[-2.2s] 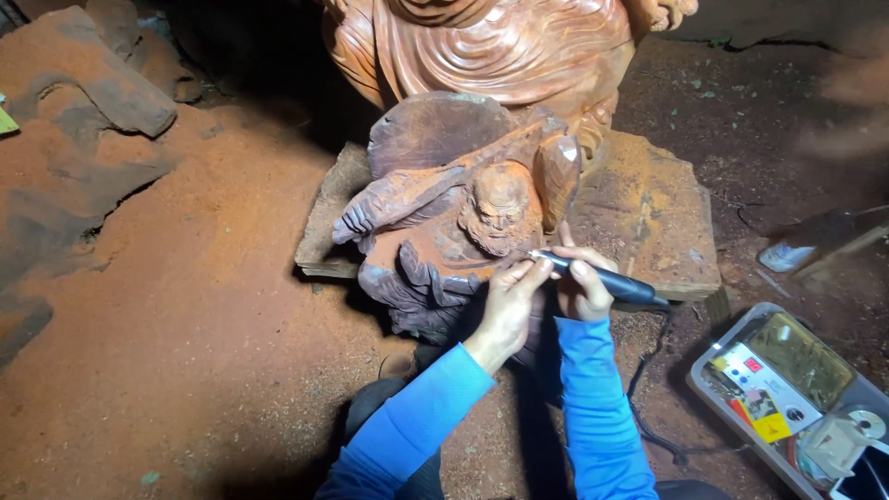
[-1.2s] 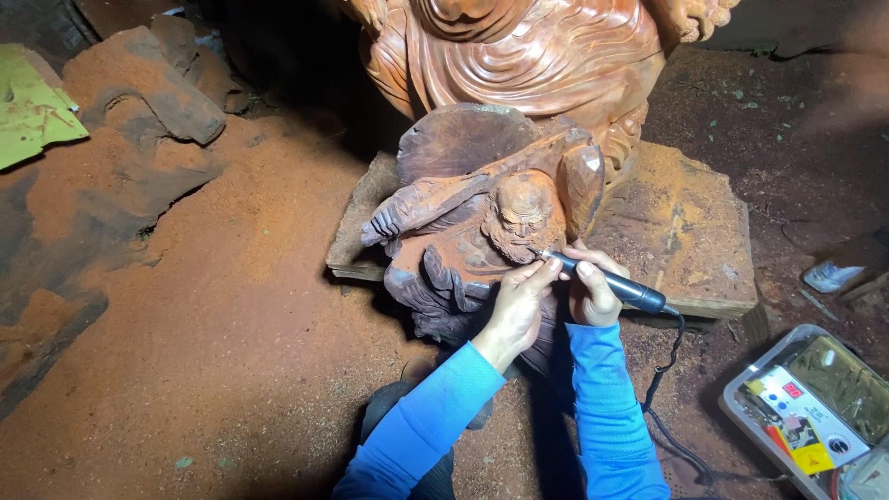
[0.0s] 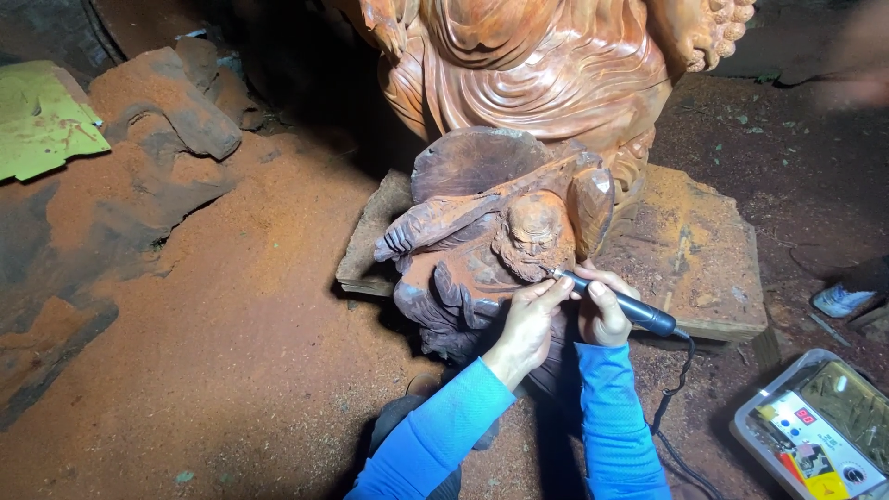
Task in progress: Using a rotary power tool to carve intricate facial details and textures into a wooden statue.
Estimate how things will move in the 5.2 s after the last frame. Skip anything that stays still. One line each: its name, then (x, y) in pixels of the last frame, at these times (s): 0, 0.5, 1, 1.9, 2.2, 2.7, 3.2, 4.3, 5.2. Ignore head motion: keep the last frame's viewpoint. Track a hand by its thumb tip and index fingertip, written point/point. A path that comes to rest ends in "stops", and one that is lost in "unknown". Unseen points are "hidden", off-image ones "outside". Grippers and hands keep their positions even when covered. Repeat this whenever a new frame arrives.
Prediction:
black corded rotary carving tool: (618, 303) (618, 303) (621, 304) (622, 308) (624, 321) (596, 337) stops
left hand: (576, 276)/(581, 288) (577, 276)/(580, 290) (580, 277)/(587, 292) (578, 278)/(585, 294) (586, 293)/(590, 307) (566, 286)/(572, 303) stops
right hand: (596, 286)/(584, 270) (595, 289)/(584, 269) (597, 290)/(585, 269) (596, 293)/(585, 274) (615, 303)/(595, 279) (573, 312)/(573, 289) stops

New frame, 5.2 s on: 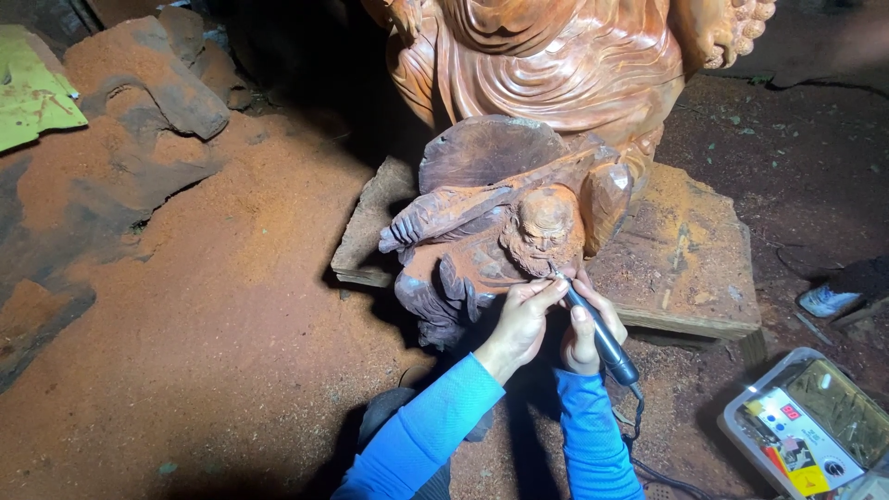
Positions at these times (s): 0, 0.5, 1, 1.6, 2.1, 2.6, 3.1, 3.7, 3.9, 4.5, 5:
black corded rotary carving tool: (597, 331) (564, 343) (559, 342) (559, 342) (560, 339) (563, 341) (558, 337) (581, 345) (583, 346) (566, 351) (547, 338)
left hand: (570, 284)/(575, 299) (552, 289)/(559, 304) (557, 276)/(542, 307) (549, 282)/(542, 304) (545, 284)/(548, 299) (555, 280)/(555, 299) (555, 275)/(558, 289) (560, 282)/(566, 294) (560, 284)/(569, 297) (552, 300)/(562, 301) (541, 285)/(549, 292)
right hand: (576, 309)/(578, 284) (537, 320)/(551, 296) (536, 315)/(549, 292) (537, 315)/(548, 293) (536, 314)/(549, 291) (537, 315)/(550, 292) (536, 315)/(547, 290) (560, 318)/(567, 294) (559, 317)/(567, 292) (545, 341)/(555, 304) (520, 320)/(541, 292)

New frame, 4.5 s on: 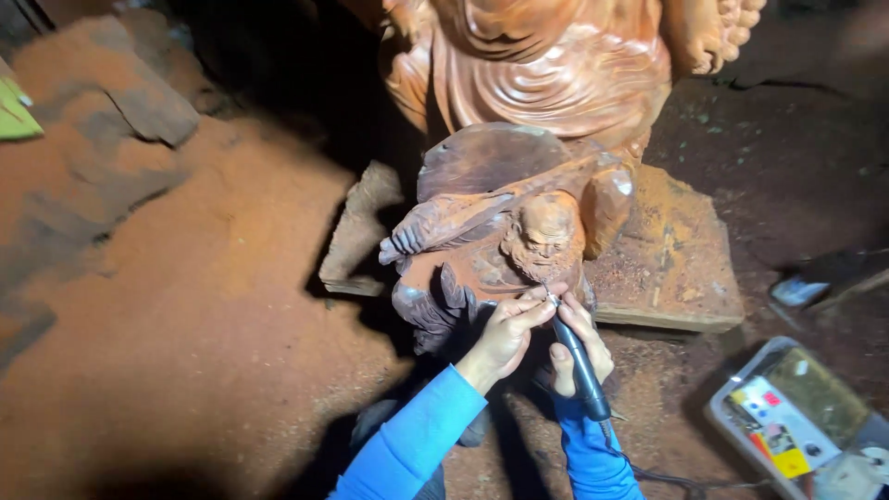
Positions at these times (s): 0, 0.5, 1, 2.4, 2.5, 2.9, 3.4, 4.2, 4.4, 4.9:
black corded rotary carving tool: (576, 357) (555, 344) (551, 342) (615, 318) (613, 319) (617, 321) (604, 336) (563, 326) stops
left hand: (557, 306)/(566, 306) (543, 291)/(551, 297) (541, 289)/(546, 295) (582, 273)/(585, 292) (581, 269)/(587, 281) (587, 273)/(591, 280) (586, 285)/(588, 286) (544, 267)/(552, 276) stops
right hand: (556, 349)/(562, 310) (527, 328)/(544, 298) (522, 326)/(541, 297) (602, 308)/(591, 278) (594, 309)/(586, 281) (602, 307)/(594, 280) (591, 323)/(591, 291) (533, 310)/(549, 280) (534, 313)/(547, 281) (541, 315)/(553, 286)

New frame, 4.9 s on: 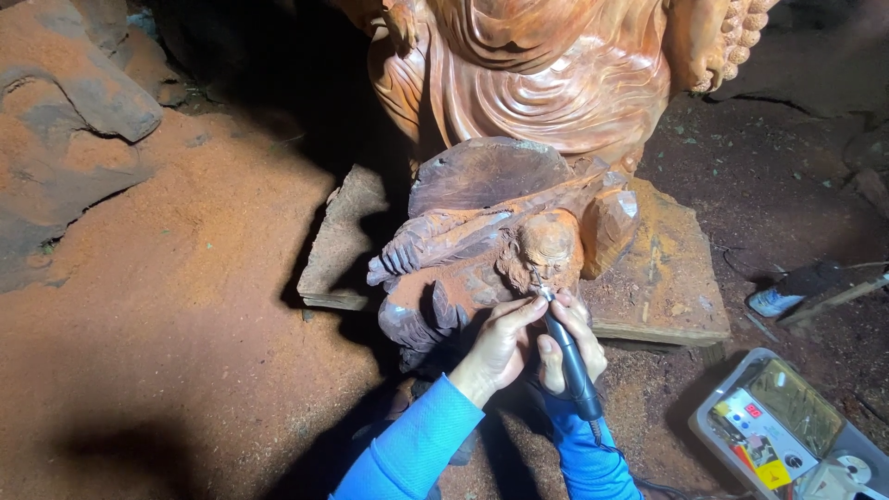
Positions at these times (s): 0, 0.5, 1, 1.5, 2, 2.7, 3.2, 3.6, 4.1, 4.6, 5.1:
black corded rotary carving tool: (569, 354) (570, 353) (569, 353) (567, 352) (568, 354) (617, 360) (618, 342) (620, 345) (629, 358) (606, 389) (647, 409)
left hand: (551, 293)/(557, 301) (551, 294)/(558, 302) (554, 294)/(558, 301) (549, 294)/(555, 299) (550, 295)/(556, 301) (589, 313)/(588, 320) (593, 294)/(596, 312) (594, 299)/(596, 313) (600, 314)/(600, 327) (587, 332)/(606, 343) (607, 345)/(620, 342)
right hand: (542, 338)/(554, 307) (543, 339)/(556, 306) (543, 337)/(555, 306) (540, 338)/(553, 307) (542, 339)/(554, 307) (610, 352)/(595, 316) (600, 330)/(587, 301) (600, 329)/(588, 298) (617, 346)/(602, 314) (601, 416)/(616, 363) (648, 417)/(639, 373)

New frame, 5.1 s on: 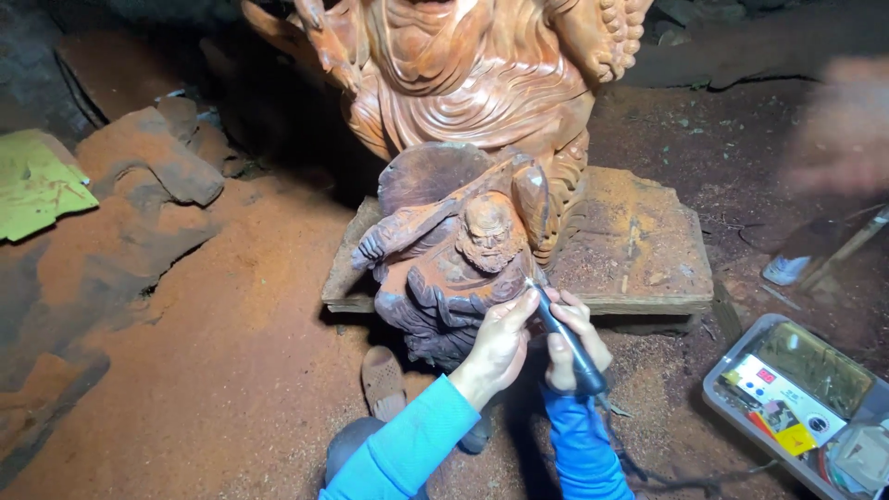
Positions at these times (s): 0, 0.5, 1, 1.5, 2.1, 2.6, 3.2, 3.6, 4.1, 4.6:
black corded rotary carving tool: (568, 339) (558, 336) (546, 327) (538, 290) stops
left hand: (535, 293)/(552, 292) (540, 302)/(554, 299) (539, 291)/(546, 300) (525, 252)/(534, 260) stops
right hand: (556, 338)/(554, 308) (549, 341)/(557, 308) (529, 326)/(549, 298) (521, 288)/(531, 264) (519, 280)/(528, 260) stops

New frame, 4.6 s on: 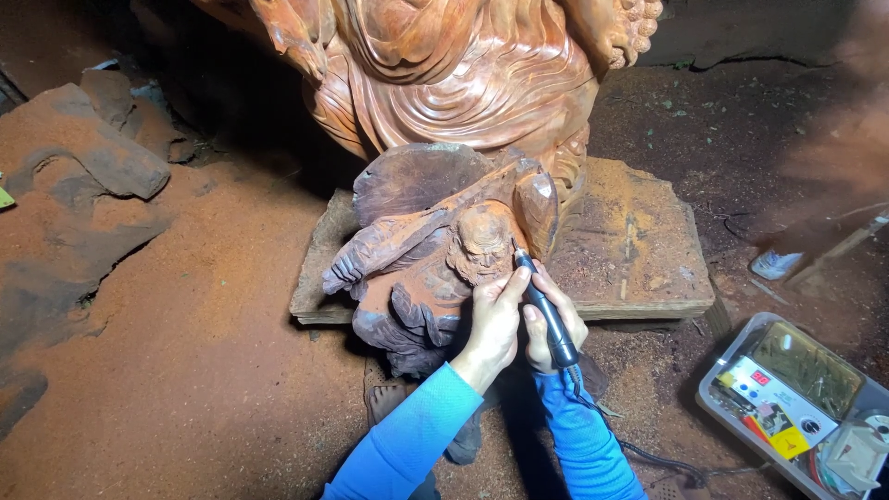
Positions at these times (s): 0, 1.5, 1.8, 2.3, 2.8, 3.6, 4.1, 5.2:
left hand: (534, 268)/(544, 270) (530, 272)/(544, 277) (532, 269)/(545, 277) (528, 279)/(539, 289) (534, 270)/(547, 281) (540, 270)/(548, 283) (538, 270)/(546, 282) (530, 274)/(538, 284)

